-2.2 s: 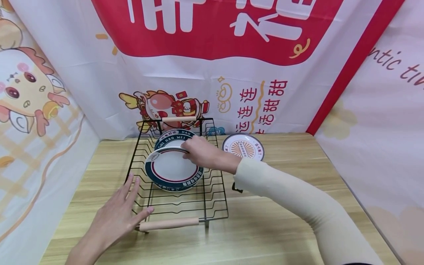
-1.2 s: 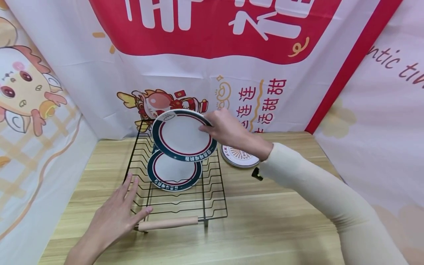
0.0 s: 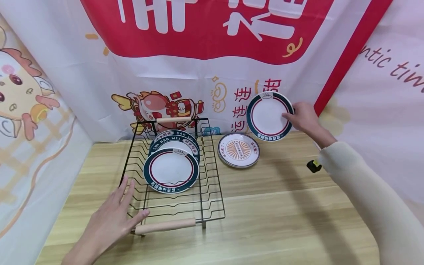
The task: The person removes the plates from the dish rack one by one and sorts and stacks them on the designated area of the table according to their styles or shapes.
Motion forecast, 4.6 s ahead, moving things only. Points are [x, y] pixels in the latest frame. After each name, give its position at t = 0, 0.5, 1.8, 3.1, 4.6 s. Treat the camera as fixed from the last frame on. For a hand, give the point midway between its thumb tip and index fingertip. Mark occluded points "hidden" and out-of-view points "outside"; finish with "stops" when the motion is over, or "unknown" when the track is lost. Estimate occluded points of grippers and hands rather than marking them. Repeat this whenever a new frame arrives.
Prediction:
teal-rimmed plate with red ring: [270, 116] [284, 130] [289, 147] [288, 152] [286, 151]
right hand: [280, 115] [294, 129] [299, 153] [298, 161] [238, 135]

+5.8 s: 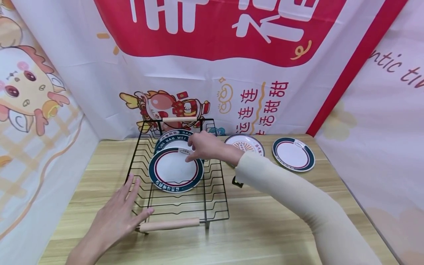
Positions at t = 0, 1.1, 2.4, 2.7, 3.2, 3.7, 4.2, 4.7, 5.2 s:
teal-rimmed plate with red ring: [176, 169] [176, 168] [187, 144] [199, 135] [234, 117] [272, 118] [300, 131] [313, 145] [313, 152]
right hand: [183, 154] [179, 158] [197, 139] [207, 130] [242, 114] [278, 116] [307, 128] [321, 145] unknown

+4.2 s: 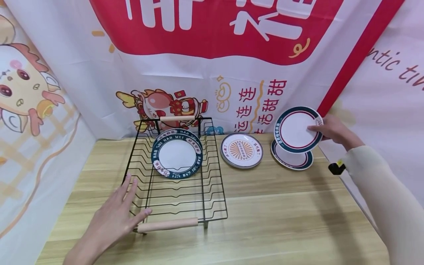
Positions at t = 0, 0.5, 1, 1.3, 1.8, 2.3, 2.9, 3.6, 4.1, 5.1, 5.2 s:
teal-rimmed plate with red ring: [299, 130] [312, 144] [311, 151] [311, 154] [304, 155] [296, 153] [292, 153] stops
right hand: [305, 127] [319, 143] unknown

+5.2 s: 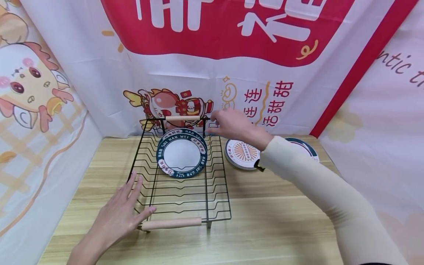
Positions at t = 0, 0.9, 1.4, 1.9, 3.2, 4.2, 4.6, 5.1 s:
teal-rimmed plate with white lettering: [182, 154] [182, 154] [182, 154] [181, 153] [190, 135] [243, 143] [270, 165] [281, 189]
right hand: [206, 128] [184, 143] [181, 144] [181, 143] [195, 128] [252, 136] [279, 159] [290, 184]

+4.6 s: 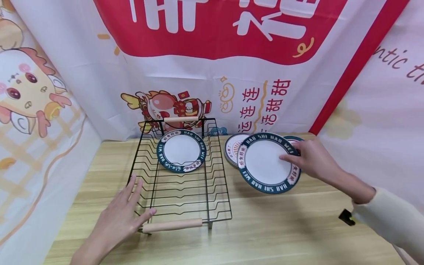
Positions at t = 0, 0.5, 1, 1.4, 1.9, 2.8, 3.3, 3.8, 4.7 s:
teal-rimmed plate with white lettering: [269, 163] [281, 187] [276, 196] [275, 199] [271, 200] [268, 201] stops
right hand: [278, 158] [290, 182] [285, 192] [284, 195] [280, 199] [281, 203] [284, 193] [267, 164] [222, 131]

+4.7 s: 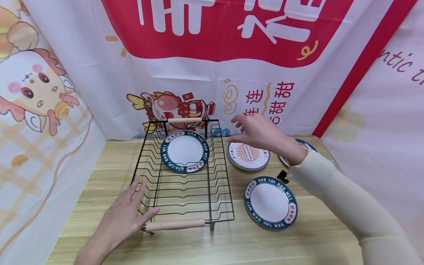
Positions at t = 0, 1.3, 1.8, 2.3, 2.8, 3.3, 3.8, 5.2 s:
teal-rimmed plate with white lettering: [185, 152] [185, 152] [185, 152] [184, 152] [184, 151] [186, 141] [195, 133] [243, 131]
right hand: [226, 132] [191, 140] [188, 141] [188, 143] [188, 144] [193, 135] [202, 130] [254, 131]

